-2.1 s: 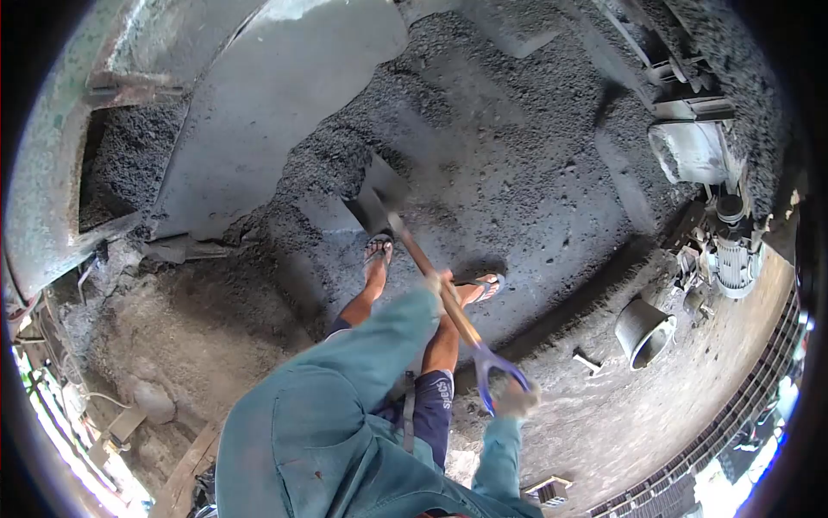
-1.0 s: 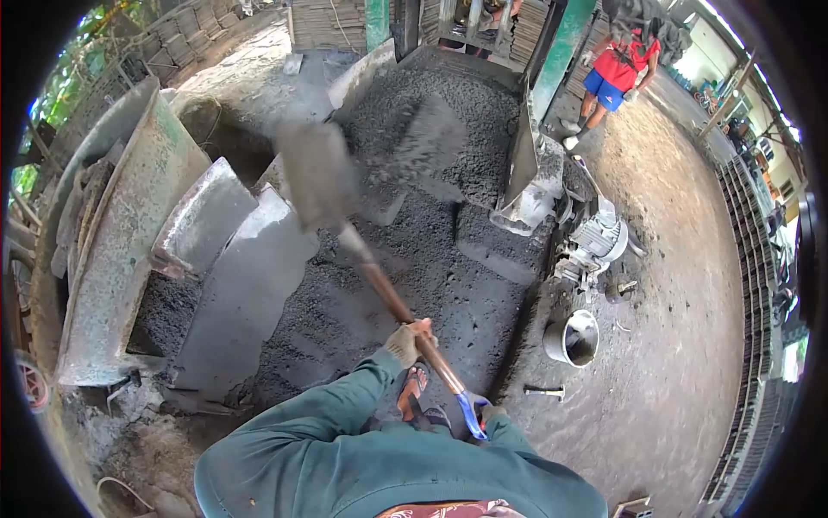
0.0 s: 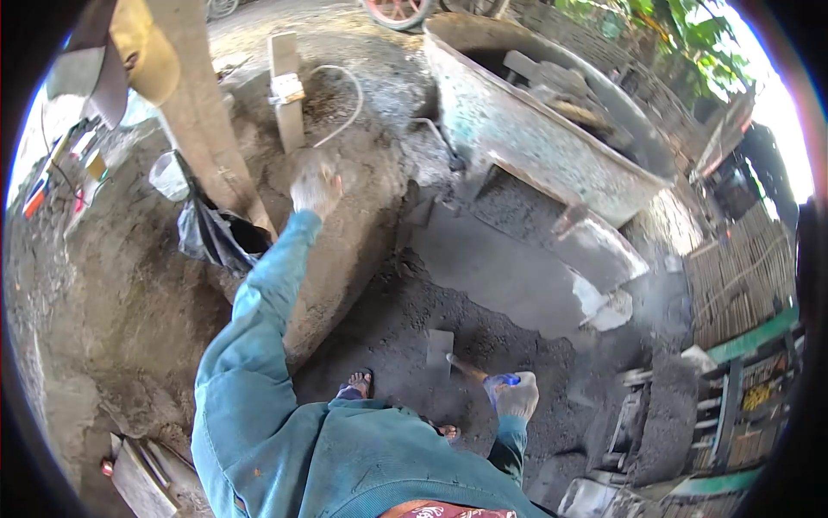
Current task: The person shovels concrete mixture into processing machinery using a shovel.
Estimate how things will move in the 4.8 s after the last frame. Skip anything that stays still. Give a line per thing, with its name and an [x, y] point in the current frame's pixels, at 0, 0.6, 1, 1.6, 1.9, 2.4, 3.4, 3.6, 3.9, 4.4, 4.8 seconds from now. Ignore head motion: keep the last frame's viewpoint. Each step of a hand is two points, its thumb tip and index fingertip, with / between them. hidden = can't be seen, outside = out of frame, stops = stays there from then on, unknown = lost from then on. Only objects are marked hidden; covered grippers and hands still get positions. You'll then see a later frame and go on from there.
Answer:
shovel with blue D-grip: [468, 369] [462, 350] [477, 350] [484, 365] [495, 375] [488, 379] [486, 424] stops
left hand: [339, 179]/[329, 179] [295, 85]/[296, 83] [299, 88]/[300, 83] [336, 129]/[322, 116] [343, 367]/[339, 366] [363, 408]/[361, 397] outside outside outside [596, 516]/[603, 487] [614, 497]/[621, 464]
right hand: [505, 379]/[517, 380] [508, 364]/[518, 367] [526, 365]/[533, 367] [520, 377]/[529, 379] [522, 385]/[534, 387] [471, 418]/[482, 402] unknown

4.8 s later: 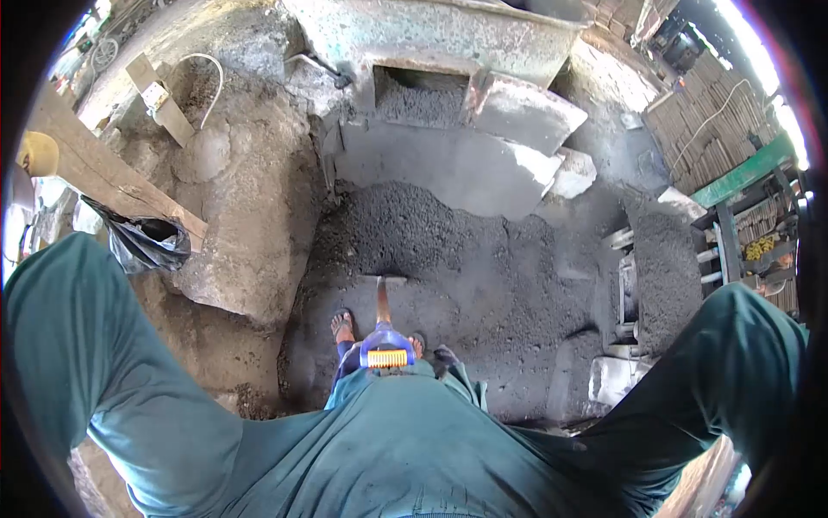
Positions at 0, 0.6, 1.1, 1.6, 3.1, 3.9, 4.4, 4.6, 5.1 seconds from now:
shovel with blue D-grip: [384, 313] [384, 313] [384, 313] [372, 291] [526, 286] [526, 307] [535, 321] [533, 283] [472, 294]
left hand: [355, 400]/[348, 319] [353, 412]/[343, 329] [284, 304]/[290, 214] [388, 312]/[388, 304] [527, 300]/[524, 301] [546, 324]/[537, 329] [546, 317]/[540, 322] [531, 291]/[527, 296] [472, 308]/[470, 309]

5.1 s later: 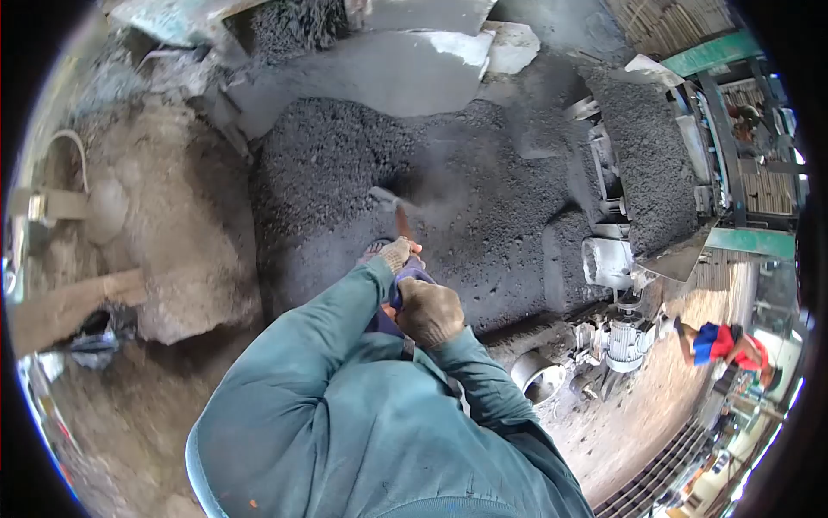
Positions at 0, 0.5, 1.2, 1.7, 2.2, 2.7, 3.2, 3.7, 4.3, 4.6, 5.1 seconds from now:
shovel with blue D-grip: [406, 242] [413, 314] [575, 274] [598, 247] [653, 206] [578, 266] [546, 286] [559, 269] [663, 227] [644, 305] [655, 341]
left hand: [418, 247]/[417, 249] [352, 259]/[354, 264] [615, 303]/[607, 299] [642, 257]/[640, 253] [683, 190]/[677, 189] [621, 276]/[619, 269] [596, 297]/[593, 289] [616, 273]/[616, 269] [692, 210]/[687, 210] [695, 243]/[689, 256] [691, 223]/[681, 286]
right hand: [406, 304]/[409, 294] [554, 391]/[545, 376] [429, 431]/[430, 428] [504, 422]/[498, 417] [615, 296]/[606, 290] [416, 405]/[415, 404] [368, 416]/[367, 414] [398, 403]/[396, 401] [615, 298]/[612, 301] [516, 515]/outside unknown

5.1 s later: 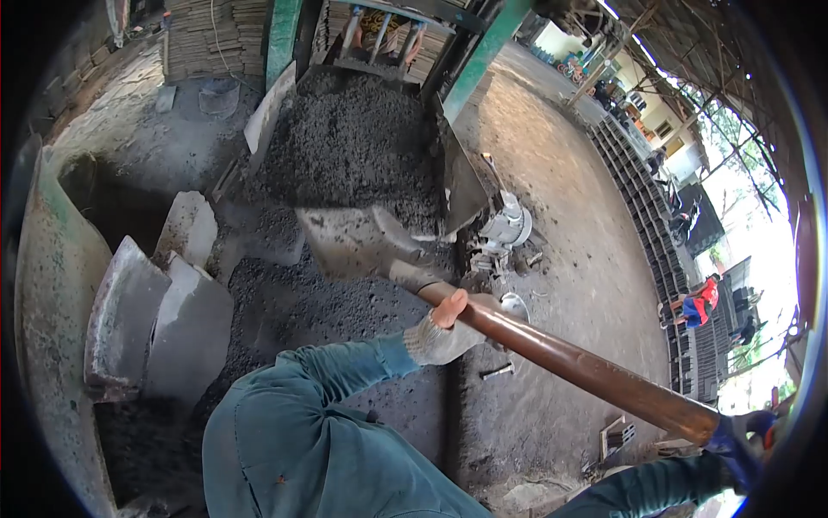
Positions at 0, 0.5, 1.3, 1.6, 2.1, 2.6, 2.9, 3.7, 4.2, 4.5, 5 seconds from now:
shovel with blue D-grip: [530, 342] [408, 155] [366, 391] [331, 335] [348, 283] [374, 374] [397, 442] [326, 307] [347, 330] [352, 380] [390, 431]
left hand: [449, 284]/[499, 313] [343, 130]/[373, 136] [372, 372]/[375, 371] [319, 301]/[317, 308] [343, 275]/[340, 277] [372, 372]/[368, 374] [403, 455]/[399, 455] [317, 306]/[313, 321] [339, 328]/[334, 342] [352, 385]/[350, 384] [410, 453]/[406, 453]
right hand: [777, 373]/[781, 365] [574, 171]/[587, 174] [476, 473]/[476, 470] [389, 409]/[388, 407] [382, 325]/[382, 328] [411, 453]/[422, 451] outside [308, 347]/[311, 351] [356, 391]/[357, 392] [372, 457]/[373, 459] [410, 517]/[408, 517]

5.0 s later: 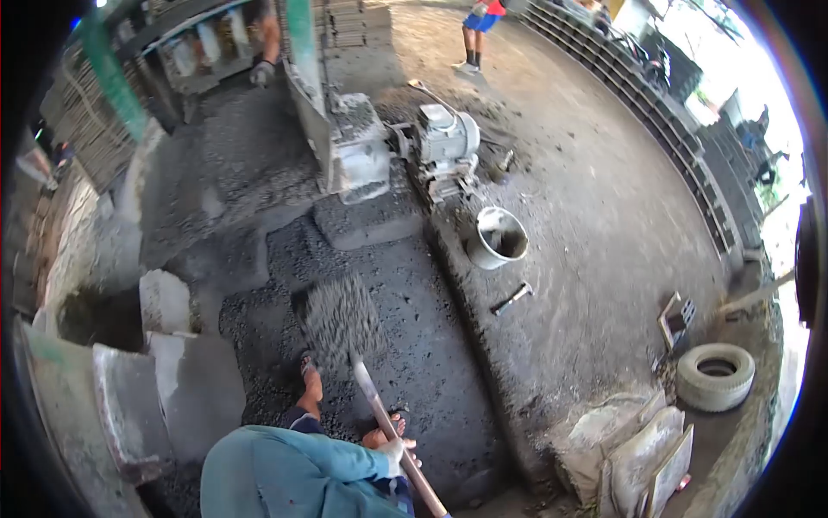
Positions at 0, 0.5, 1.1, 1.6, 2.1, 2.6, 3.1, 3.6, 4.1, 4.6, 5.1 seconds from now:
shovel with blue D-grip: [386, 421] [309, 405] [311, 419] [318, 433] [366, 462] [429, 489] [463, 506] [477, 517] [454, 501] [359, 476] [363, 469]
left hand: [412, 440]/[410, 440] [320, 390]/[323, 391] [284, 410]/[293, 413] [359, 515]/[356, 504] [437, 509]/[437, 507] outside [567, 512]/[572, 508] [562, 516]/[566, 513] [548, 504]/[548, 503] [403, 514]/[408, 515] [423, 509]/[426, 510]
right hand: [440, 507]/[439, 508] [480, 408]/[480, 401] [293, 383]/[305, 395] [298, 398]/[298, 389] [357, 450]/[352, 438] [419, 488]/[409, 471] [459, 503]/[450, 502] [473, 508]/[464, 508] [443, 502]/[435, 491] [335, 451]/[337, 444] [354, 456]/[356, 446]

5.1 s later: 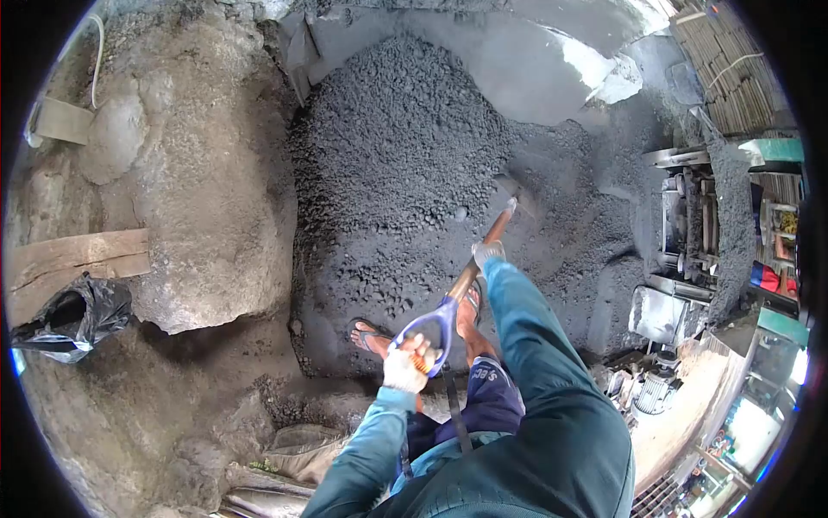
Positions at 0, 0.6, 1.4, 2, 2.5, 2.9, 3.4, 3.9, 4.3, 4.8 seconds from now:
shovel with blue D-grip: [475, 265] [331, 399] [295, 439] [293, 449] [333, 407] [418, 463] [476, 388] [526, 331] [321, 329] [334, 228]
left hand: [416, 341]/[410, 343] [285, 507]/[283, 506] outside outside [268, 513]/[269, 499] outside [287, 486]/[295, 467] [252, 407]/[267, 410] [265, 461]/[285, 453] [238, 329]/[256, 340]
right hand: [469, 247]/[476, 252] [328, 387]/[344, 376] [293, 419]/[311, 414] [295, 420]/[307, 418] [366, 345]/[364, 339] [499, 325]/[499, 327] [540, 308]/[538, 308] [598, 232]/[593, 240] [312, 324]/[311, 328] [346, 189]/[349, 192]

